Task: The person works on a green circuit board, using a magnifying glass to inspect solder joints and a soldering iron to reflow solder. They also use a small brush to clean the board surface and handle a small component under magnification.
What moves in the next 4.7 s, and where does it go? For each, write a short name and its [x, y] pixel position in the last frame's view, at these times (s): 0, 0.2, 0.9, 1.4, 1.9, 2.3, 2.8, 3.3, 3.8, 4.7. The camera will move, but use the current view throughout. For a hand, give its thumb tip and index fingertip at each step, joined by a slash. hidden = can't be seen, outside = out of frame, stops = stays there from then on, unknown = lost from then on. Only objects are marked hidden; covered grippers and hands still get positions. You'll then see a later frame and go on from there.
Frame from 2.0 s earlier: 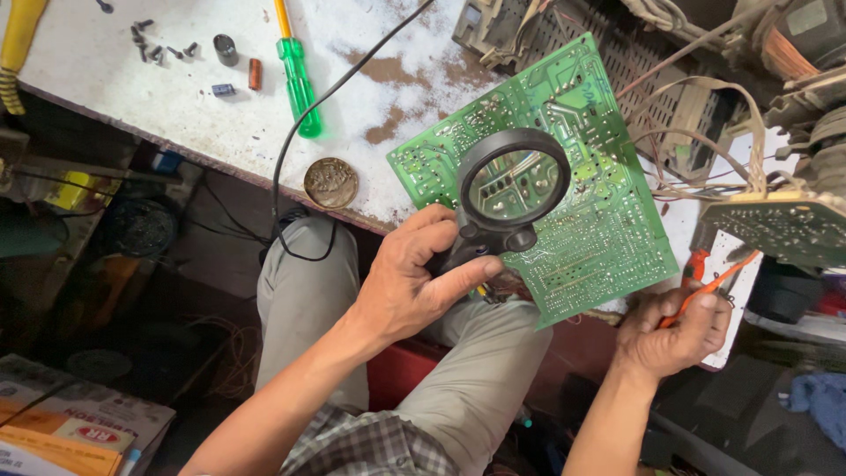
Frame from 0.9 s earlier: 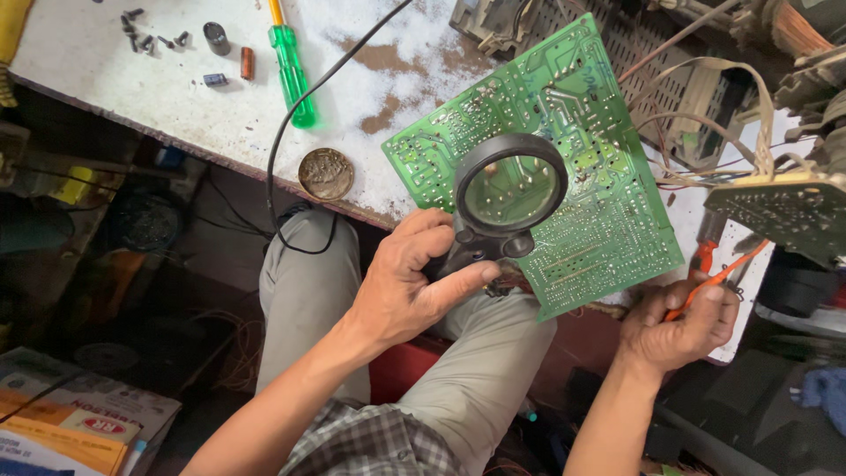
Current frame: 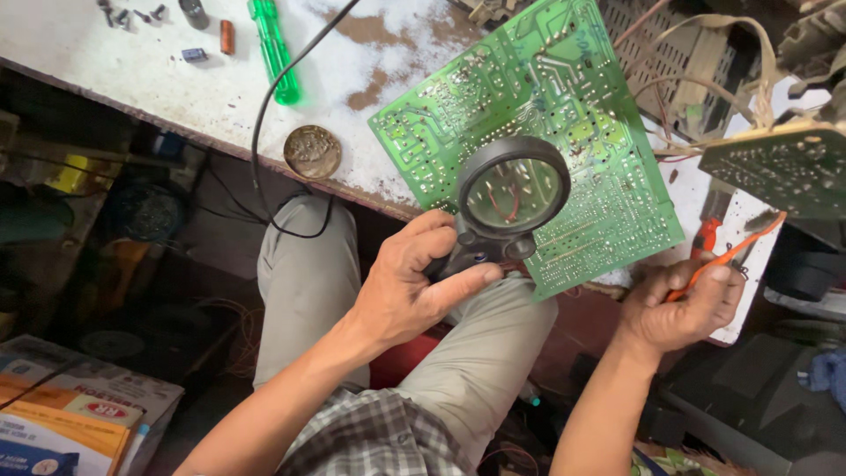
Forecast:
black magnifying glass: [505, 212] [511, 214] [503, 216] [390, 247] [158, 407] [201, 282] [217, 333] [296, 270] [306, 291] [314, 285]
orange toothbrush: [727, 255] [717, 246] [712, 254] [579, 270] [442, 287] stops
wooden tool drawer: hidden hidden hidden hidden hidden hidden [340, 162] [329, 196] [314, 212] [307, 218]
left hand: [490, 280]/[453, 271] [495, 281]/[461, 270] [491, 286]/[462, 274] [403, 318]/[384, 308] [209, 434]/[213, 436] [238, 327]/[247, 333] [255, 356]/[261, 347] [307, 256]/[320, 254] [307, 274]/[316, 274] [311, 266]/[315, 264]
right hand: [726, 273]/[705, 274] [717, 266]/[698, 267] [711, 270]/[693, 267] [575, 237]/[567, 240] [481, 265]/[486, 250] [422, 316]/[421, 305] [330, 195]/[339, 160] [319, 267]/[318, 243] [309, 304]/[306, 281] [318, 330]/[313, 318]

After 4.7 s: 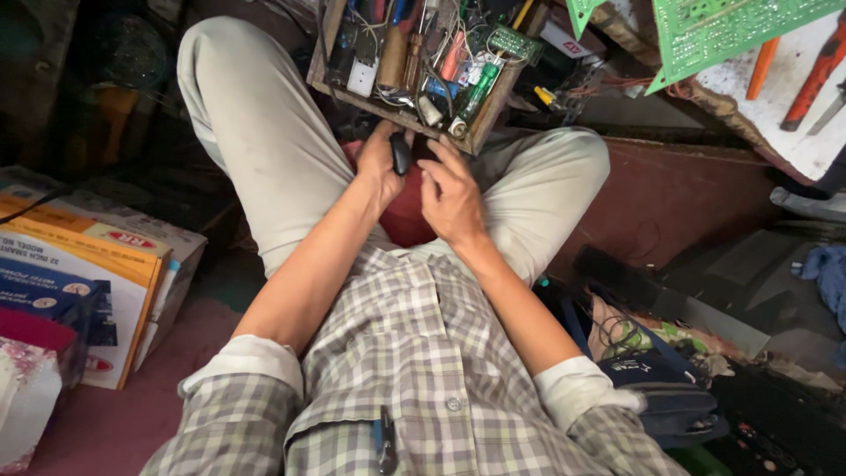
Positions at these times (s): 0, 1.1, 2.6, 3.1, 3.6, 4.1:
black magnifying glass: [394, 143] [385, 152] [377, 149] [372, 139] [370, 96] [506, 227]
wooden tool drawer: [420, 59] [420, 59] [415, 31] [407, 29] hidden hidden
dark blue zippered bag: [657, 394] [657, 394] [657, 394] [657, 394] [657, 394] [777, 385]
left hand: [393, 120]/[398, 119] [388, 121]/[394, 121] [388, 130]/[393, 127] [387, 126]/[392, 125] [375, 82]/[379, 81] [504, 269]/[505, 270]
right hand: [427, 173]/[423, 160] [407, 74]/[418, 44] [453, 99]/[447, 81] [457, 73]/[465, 48] [686, 344]/[686, 339] [723, 395]/[730, 389]

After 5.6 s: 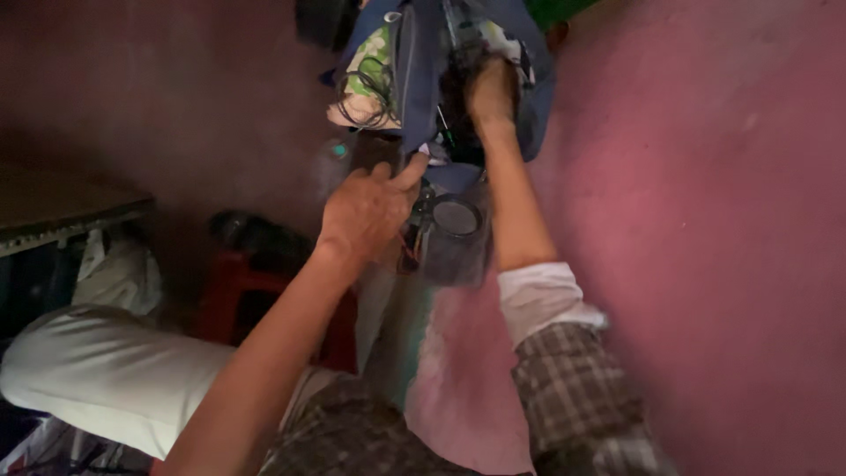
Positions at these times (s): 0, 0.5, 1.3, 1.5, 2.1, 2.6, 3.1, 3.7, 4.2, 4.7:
black magnifying glass: [439, 216] [394, 225] [252, 330] [213, 358] outside outside outside outside outside outside
dark blue zippered bag: [456, 79] [467, 65] hidden hidden hidden [419, 301] hidden hidden hidden hidden
small yellow-handled screwdriver: hidden hidden hidden hidden hidden [208, 173] outside outside outside outside
left hand: [392, 207]/[404, 188] [356, 237]/[372, 172] [254, 381]/[235, 336] [229, 409]/[203, 369] outside outside outside outside outside outside
right hand: [479, 67]/[481, 63] [439, 69]/[440, 66] [394, 86]/[395, 85] [406, 77]/[406, 76] [413, 59]/[409, 59] [197, 165]/[194, 170] outside outside outside outside

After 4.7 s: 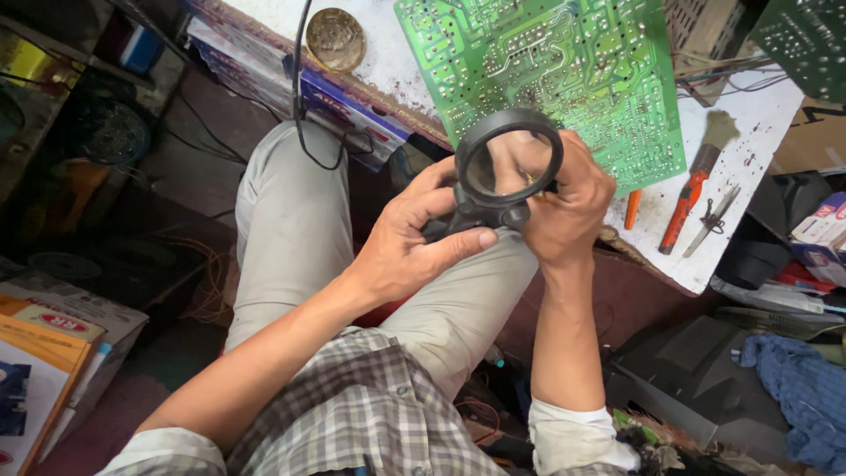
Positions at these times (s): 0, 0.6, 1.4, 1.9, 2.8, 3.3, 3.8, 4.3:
small yellow-handled screwdriver: [531, 181] [516, 178] [513, 179] [509, 179] [526, 184] [511, 182] [560, 162] [531, 152]
right hand: [500, 148]/[518, 149] [494, 160]/[507, 144] [489, 163]/[499, 140] [489, 162]/[495, 141] [496, 149]/[510, 154] [490, 166]/[498, 141] [513, 134]/[534, 140] [486, 136]/[519, 121]

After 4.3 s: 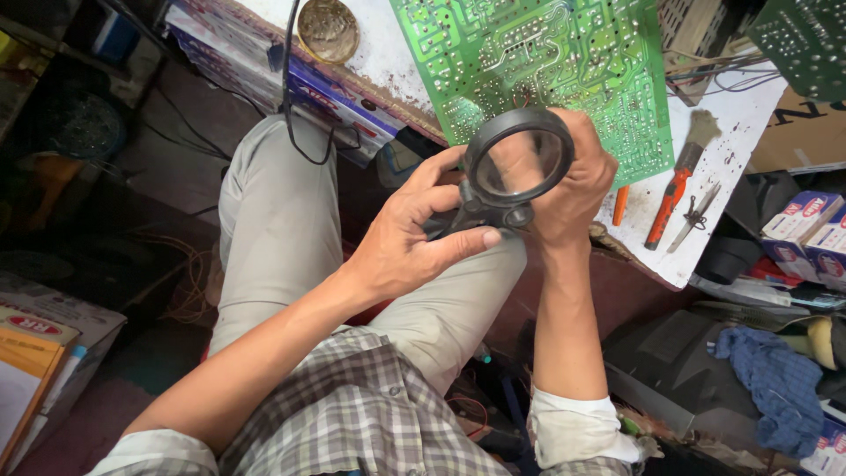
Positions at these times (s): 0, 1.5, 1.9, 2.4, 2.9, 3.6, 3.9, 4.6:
small yellow-handled screwdriver: [545, 153] [542, 154] [542, 155] [543, 154] [543, 155] [567, 151] [573, 162] [547, 172]
right hand: [500, 134]/[534, 121] [495, 140]/[528, 132] [497, 140]/[532, 132] [497, 145]/[529, 134] [495, 144]/[531, 131] [511, 132]/[546, 124] [529, 134]/[550, 130] [512, 143]/[531, 146]

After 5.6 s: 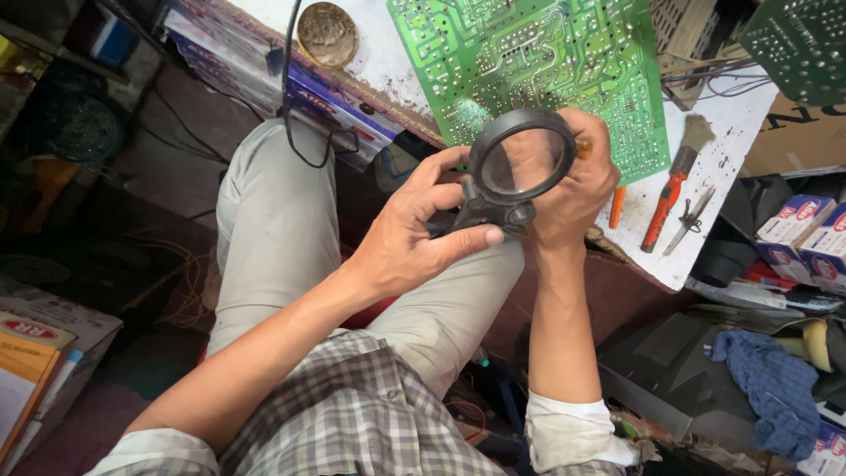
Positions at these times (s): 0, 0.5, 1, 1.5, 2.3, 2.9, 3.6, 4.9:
black magnifying glass: [510, 181] [508, 178] [512, 180] [513, 179] [520, 173] [512, 163] [514, 164] [521, 170]
small yellow-handled screwdriver: [574, 145] [573, 144] [570, 144] [558, 134] [559, 166] [549, 165] [560, 176] [552, 150]
left hand: [495, 246]/[497, 207] [493, 243]/[497, 203] [494, 243]/[498, 202] [496, 241]/[501, 199] [501, 236]/[506, 199] [501, 228]/[505, 195] [506, 227]/[509, 192] [510, 233]/[515, 196]
right hand: [512, 131]/[549, 123] [505, 131]/[549, 119] [507, 132]/[547, 119] [507, 133]/[548, 119] [521, 137]/[544, 136] [526, 126]/[542, 140] [547, 144]/[561, 160] [521, 127]/[539, 128]

